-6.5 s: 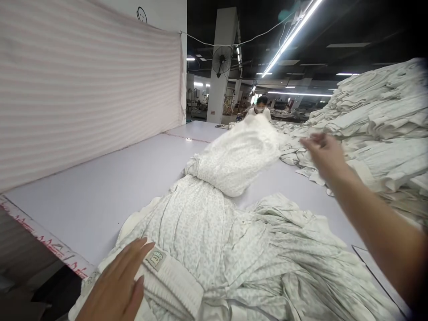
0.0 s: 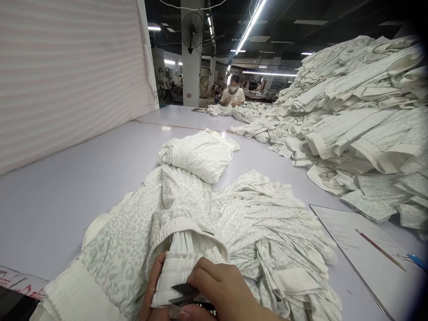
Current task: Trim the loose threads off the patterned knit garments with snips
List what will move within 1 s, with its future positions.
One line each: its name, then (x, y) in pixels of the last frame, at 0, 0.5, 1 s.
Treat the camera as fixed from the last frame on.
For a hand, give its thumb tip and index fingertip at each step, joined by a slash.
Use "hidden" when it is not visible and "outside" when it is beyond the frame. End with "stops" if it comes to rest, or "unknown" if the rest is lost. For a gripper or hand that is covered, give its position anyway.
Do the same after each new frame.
black thread snips: (191, 295) (190, 295) (213, 247)
right hand: (178, 319)/(187, 299) (181, 305)/(190, 296) (202, 254)/(202, 249)

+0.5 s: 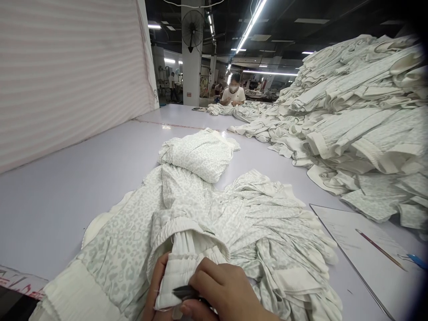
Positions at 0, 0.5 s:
black thread snips: (191, 295) (214, 247)
right hand: (182, 306)/(190, 297) (203, 254)/(203, 249)

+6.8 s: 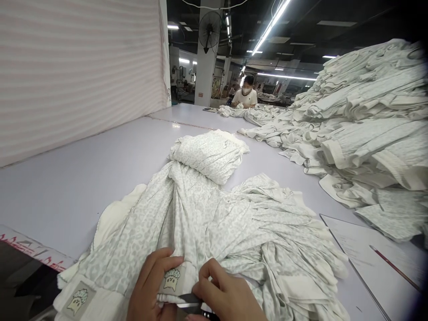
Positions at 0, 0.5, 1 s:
black thread snips: (197, 305) (199, 308) (192, 297)
left hand: (161, 295)/(180, 263) (166, 292)/(184, 264) (172, 295)/(189, 261)
right hand: outside/(190, 298) (190, 320)/(197, 305) (190, 310)/(196, 294)

